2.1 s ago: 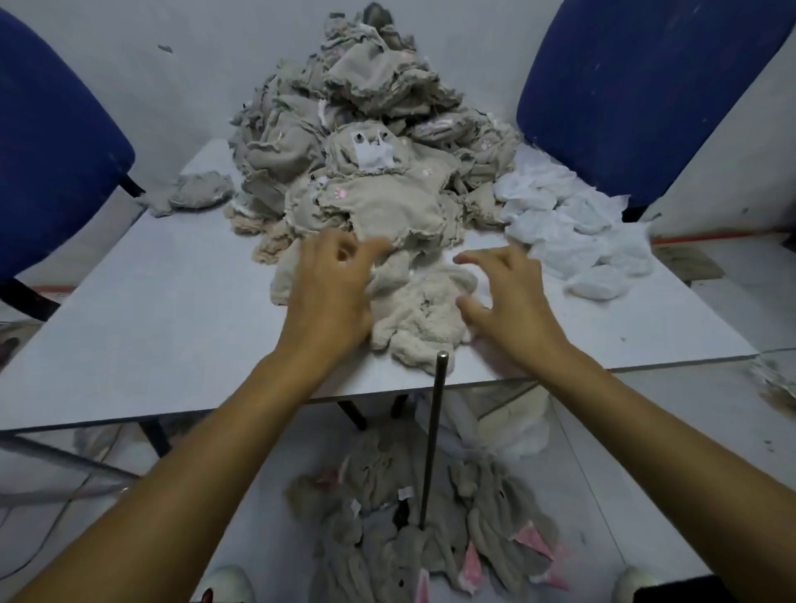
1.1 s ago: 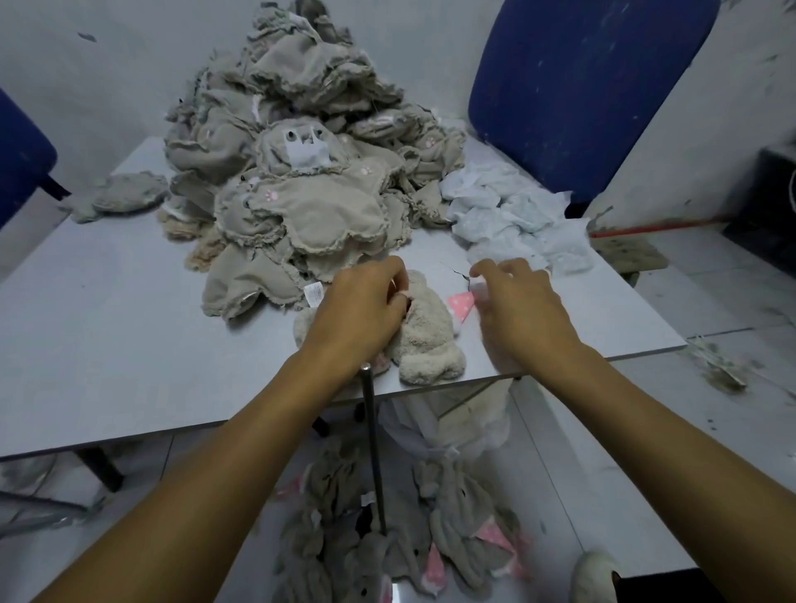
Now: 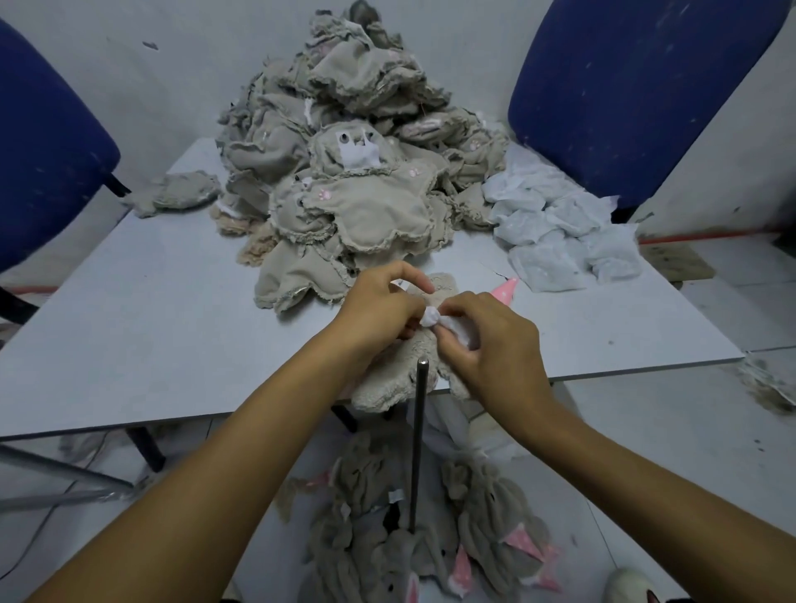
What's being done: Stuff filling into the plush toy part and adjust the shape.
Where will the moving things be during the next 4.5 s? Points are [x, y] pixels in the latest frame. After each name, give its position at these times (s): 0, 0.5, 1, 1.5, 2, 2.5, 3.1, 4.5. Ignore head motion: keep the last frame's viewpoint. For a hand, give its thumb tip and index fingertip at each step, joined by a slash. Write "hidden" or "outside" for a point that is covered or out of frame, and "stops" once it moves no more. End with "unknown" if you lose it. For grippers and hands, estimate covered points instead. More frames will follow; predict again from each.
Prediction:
grey plush elephant skin with pink hat: [408, 348] [405, 350] [411, 349] [400, 349] [410, 350] [405, 346] [401, 352] [410, 329]
small white filling pouch: [448, 323] [445, 335] [449, 327] [437, 331] [419, 331] [401, 330] hidden hidden
left hand: [423, 315]/[431, 295] [416, 312]/[435, 297] [419, 307]/[437, 301] [406, 304]/[422, 298] [460, 305]/[443, 289] [392, 311]/[407, 270] [404, 330]/[424, 294] [403, 320]/[413, 273]
right hand: [438, 329]/[442, 314] [433, 333]/[442, 332] [434, 323]/[437, 312] [426, 338]/[436, 303] [434, 334]/[425, 298] [421, 329]/[401, 289] [415, 327]/[402, 306] [421, 323]/[415, 267]

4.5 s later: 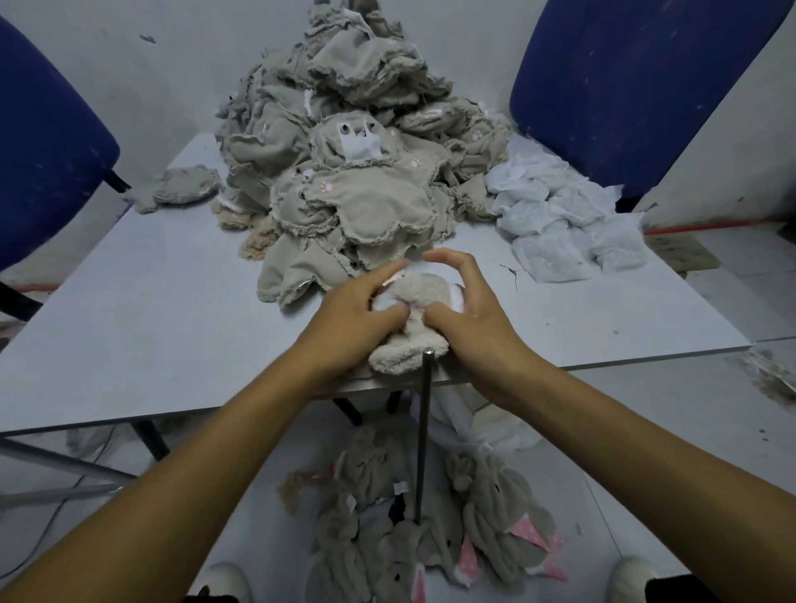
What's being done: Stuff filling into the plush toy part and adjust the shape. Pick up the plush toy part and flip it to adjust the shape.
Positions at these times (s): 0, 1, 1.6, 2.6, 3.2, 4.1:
grey plush elephant skin with pink hat: [414, 321] [415, 302] [439, 274] [430, 217] [428, 246] [445, 516]
left hand: [407, 311]/[416, 264] [406, 275]/[402, 249] [423, 282]/[423, 251] [389, 196]/[394, 165] [371, 196]/[382, 184] [391, 275]/[402, 266]
right hand: [425, 314]/[419, 258] [434, 303]/[407, 235] [468, 242]/[462, 158] [485, 187]/[485, 141] [483, 199]/[484, 148] [462, 245]/[444, 246]

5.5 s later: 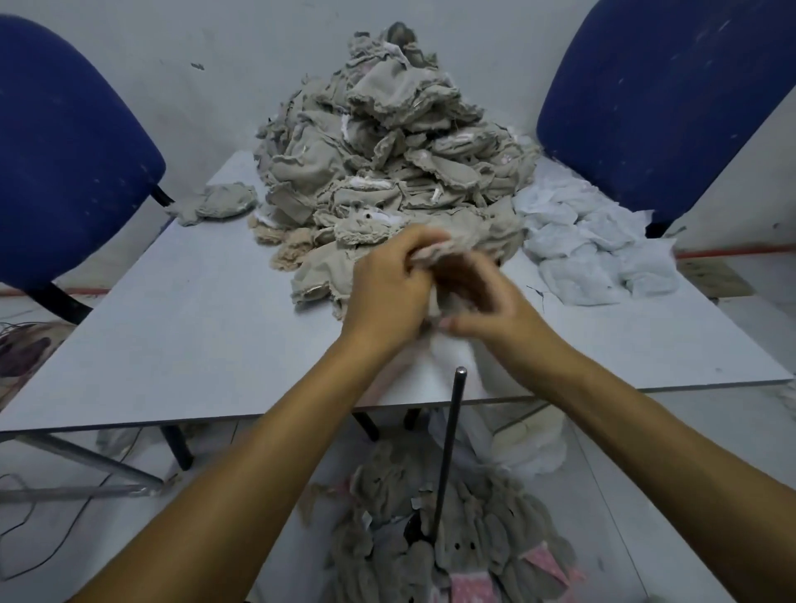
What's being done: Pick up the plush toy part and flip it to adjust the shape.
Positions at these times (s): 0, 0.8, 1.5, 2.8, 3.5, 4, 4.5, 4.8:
inside-out grey plush skin with white face: [454, 267] [473, 303] [484, 337] [465, 428] [453, 365] [447, 331] [493, 339] [468, 336]
left hand: [422, 270]/[452, 250] [451, 283]/[450, 235] [489, 331]/[473, 301] [442, 413]/[440, 387] [453, 329]/[445, 320] [438, 302]/[434, 307] [474, 318]/[488, 320] [465, 320]/[458, 311]
right hand: [432, 318]/[425, 277] [505, 299]/[481, 248] [482, 309]/[479, 316] [477, 403]/[487, 394] [460, 330]/[478, 330] [452, 309]/[461, 327] [497, 304]/[524, 325] [466, 307]/[474, 322]

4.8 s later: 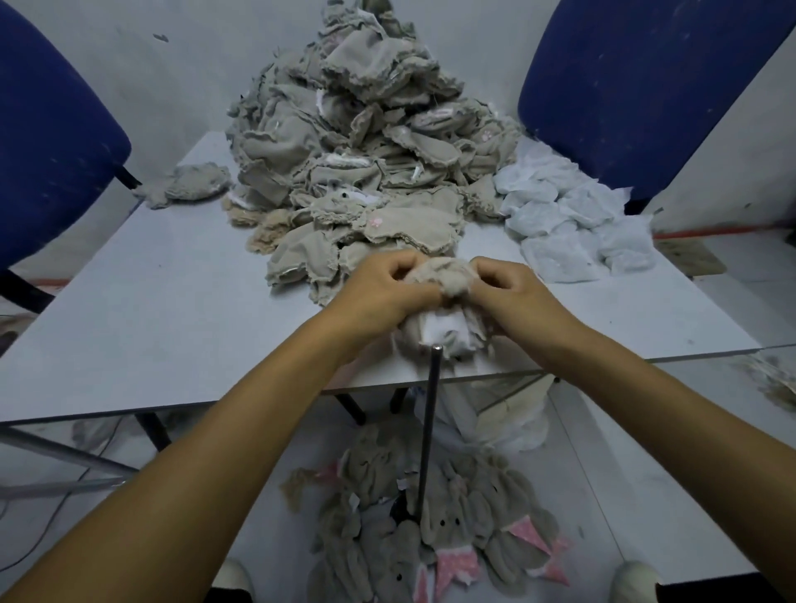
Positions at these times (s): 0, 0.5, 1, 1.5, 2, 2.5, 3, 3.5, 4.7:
inside-out grey plush skin with white face: [444, 305] [465, 309] [439, 302] [444, 390] [442, 399] [461, 365] [445, 299] stops
left hand: [445, 298]/[439, 288] [471, 306]/[465, 299] [407, 314]/[397, 317] [420, 428]/[414, 430] [418, 443]/[414, 435] [455, 435]/[445, 425] [424, 285]/[419, 284] [441, 283]/[434, 288] [471, 303]/[443, 308]
right hand: [447, 284]/[455, 299] [463, 280]/[467, 296] [462, 327]/[458, 326] [447, 432]/[442, 423] [439, 442]/[452, 451] [459, 409]/[467, 418] [473, 285]/[435, 283] [460, 287]/[468, 296] [454, 298]/[463, 313]

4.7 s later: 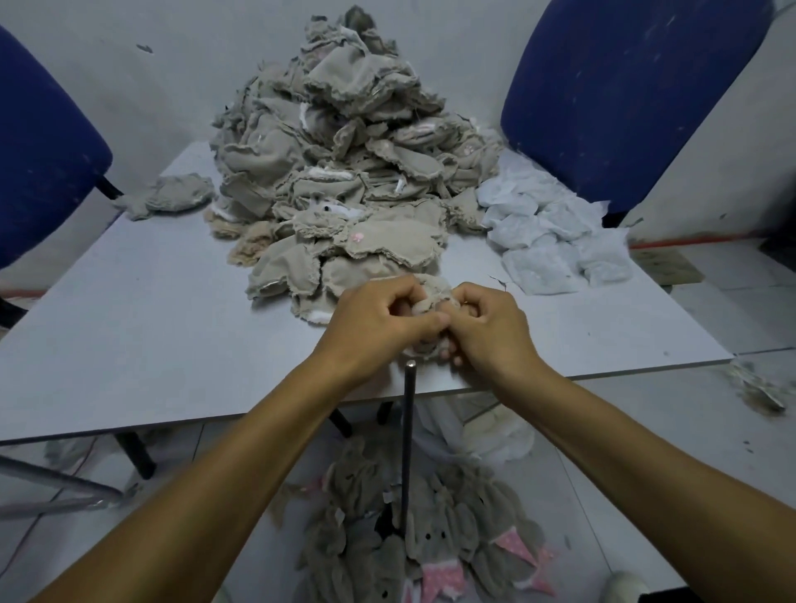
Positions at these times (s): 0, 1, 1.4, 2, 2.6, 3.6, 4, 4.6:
inside-out grey plush skin with white face: [430, 313] [430, 329] [417, 320] [420, 317] [408, 318] [413, 314] [410, 324] [408, 314]
left hand: [449, 317]/[423, 322] [443, 355]/[434, 338] [417, 324]/[410, 322] [419, 308]/[417, 316] [399, 313]/[401, 319] [408, 333]/[406, 328] [401, 339]/[394, 342] [402, 314]/[391, 316]
right hand: [435, 311]/[444, 327] [441, 312]/[449, 331] [420, 320]/[427, 329] [422, 314]/[439, 328] [403, 352]/[416, 332] [412, 342]/[426, 339] [409, 328]/[435, 342] [407, 313]/[421, 325]

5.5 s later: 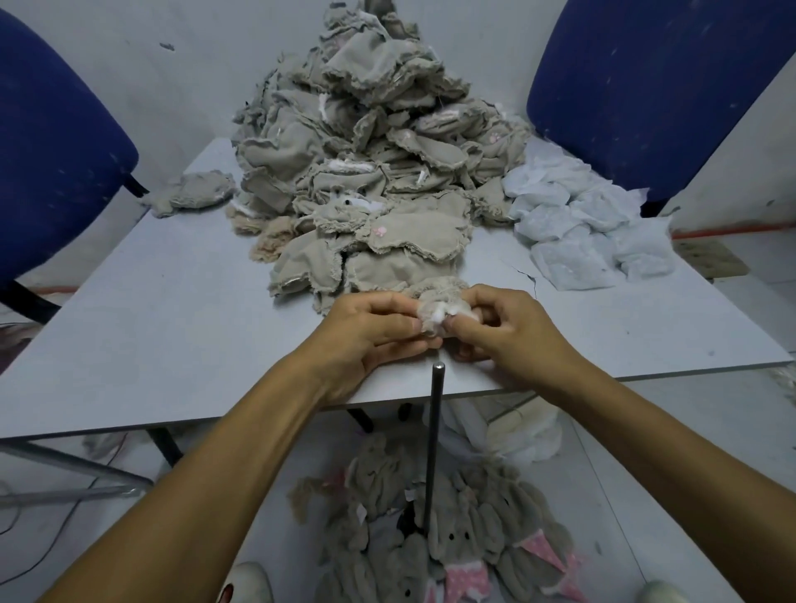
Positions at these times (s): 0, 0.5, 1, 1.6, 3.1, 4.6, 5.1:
inside-out grey plush skin with white face: [442, 307] [439, 309] [438, 309] [437, 307] [414, 312] [440, 314] [428, 309]
left hand: [424, 328]/[428, 315] [430, 325]/[426, 321] [428, 323]/[431, 328] [419, 319]/[420, 324] [394, 341]/[396, 331] [453, 348]/[459, 282] [424, 307]/[435, 300]
right hand: [443, 320]/[449, 325] [440, 320]/[443, 328] [430, 312]/[455, 326] [429, 329]/[452, 337] [419, 340]/[434, 348] [456, 304]/[464, 305] [464, 278]/[456, 282]

